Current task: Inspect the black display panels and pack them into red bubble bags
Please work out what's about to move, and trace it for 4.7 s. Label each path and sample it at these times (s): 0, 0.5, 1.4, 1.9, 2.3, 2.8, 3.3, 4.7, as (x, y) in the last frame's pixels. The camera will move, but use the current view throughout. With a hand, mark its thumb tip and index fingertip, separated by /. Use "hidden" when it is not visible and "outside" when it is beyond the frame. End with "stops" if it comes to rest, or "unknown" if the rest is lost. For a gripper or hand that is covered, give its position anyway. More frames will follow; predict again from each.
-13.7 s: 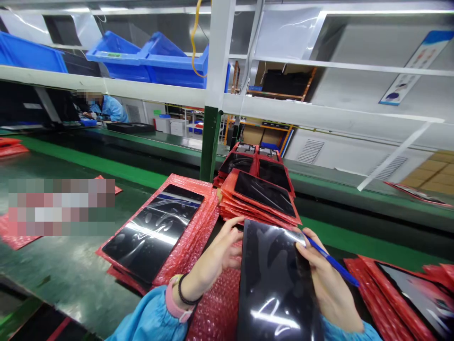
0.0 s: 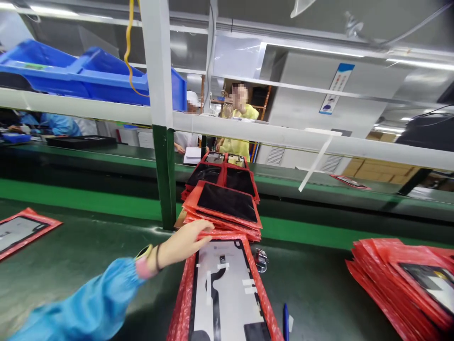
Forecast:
black display panel with silver back: (227, 296) (227, 296) (227, 296) (227, 296) (227, 296) (227, 302) (217, 294) (228, 246)
blue pen: (286, 322) (286, 322) (265, 274) (271, 293) (275, 294) (278, 301) hidden (266, 266)
stack of red bubble bags with panels: (226, 298) (223, 282) (225, 307) stops
left hand: (215, 239)/(214, 236) (193, 287)/(193, 279) (208, 279)/(226, 254) (204, 323)/(215, 299) (200, 315)/(214, 295) (187, 298)/(197, 281) (206, 275)/(204, 265) (214, 227)/(215, 220)

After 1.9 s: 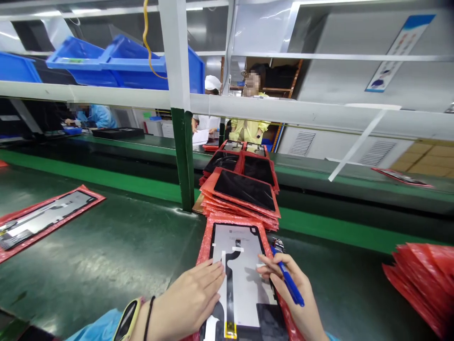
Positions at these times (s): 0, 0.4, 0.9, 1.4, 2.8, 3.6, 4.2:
black display panel with silver back: (240, 280) (240, 280) (241, 281) (232, 272) (243, 229) (239, 227) (244, 227)
blue pen: (288, 278) (294, 280) (296, 287) hidden (282, 245) (310, 238) (316, 248)
left hand: (219, 295)/(229, 277) (215, 287)/(229, 273) (203, 270)/(212, 258) (220, 253)/(219, 244) (230, 209)/(231, 203) (222, 208)/(223, 194) (223, 210)/(224, 198)
right hand: (272, 270)/(271, 263) (278, 263)/(282, 265) (278, 269)/(278, 266) unknown

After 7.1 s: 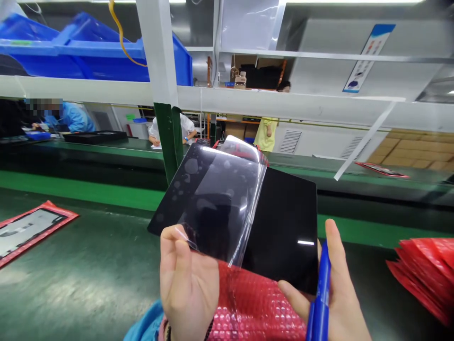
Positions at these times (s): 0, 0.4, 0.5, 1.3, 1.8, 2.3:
black display panel with silver back: (245, 218) (248, 223) (246, 221) (240, 234) (232, 240) (236, 262)
blue pen: (321, 294) (348, 300) (345, 301) (352, 324) outside (385, 340)
clear protective film: (220, 204) (217, 195) (216, 195) (217, 198) (212, 202) (229, 232)
left hand: (181, 232)/(184, 234) (177, 206)/(181, 202) (176, 205)/(179, 201) (175, 201)/(178, 200) (173, 201)/(172, 202) (187, 207)/(188, 214)
right hand: (277, 280)/(325, 223) (317, 314)/(314, 224) (314, 312)/(312, 224) (300, 289)/(286, 252) (310, 291)/(285, 271) (302, 280)/(282, 268)

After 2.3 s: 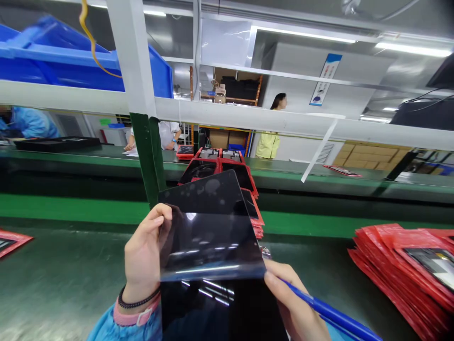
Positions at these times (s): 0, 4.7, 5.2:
black display panel with silver back: (213, 265) (272, 265) (267, 269)
blue pen: (330, 313) (313, 248) (324, 247)
clear protective film: (207, 237) (288, 266) (281, 276)
right hand: (270, 273)/(256, 265) (293, 243)/(304, 231) (301, 244)/(313, 235)

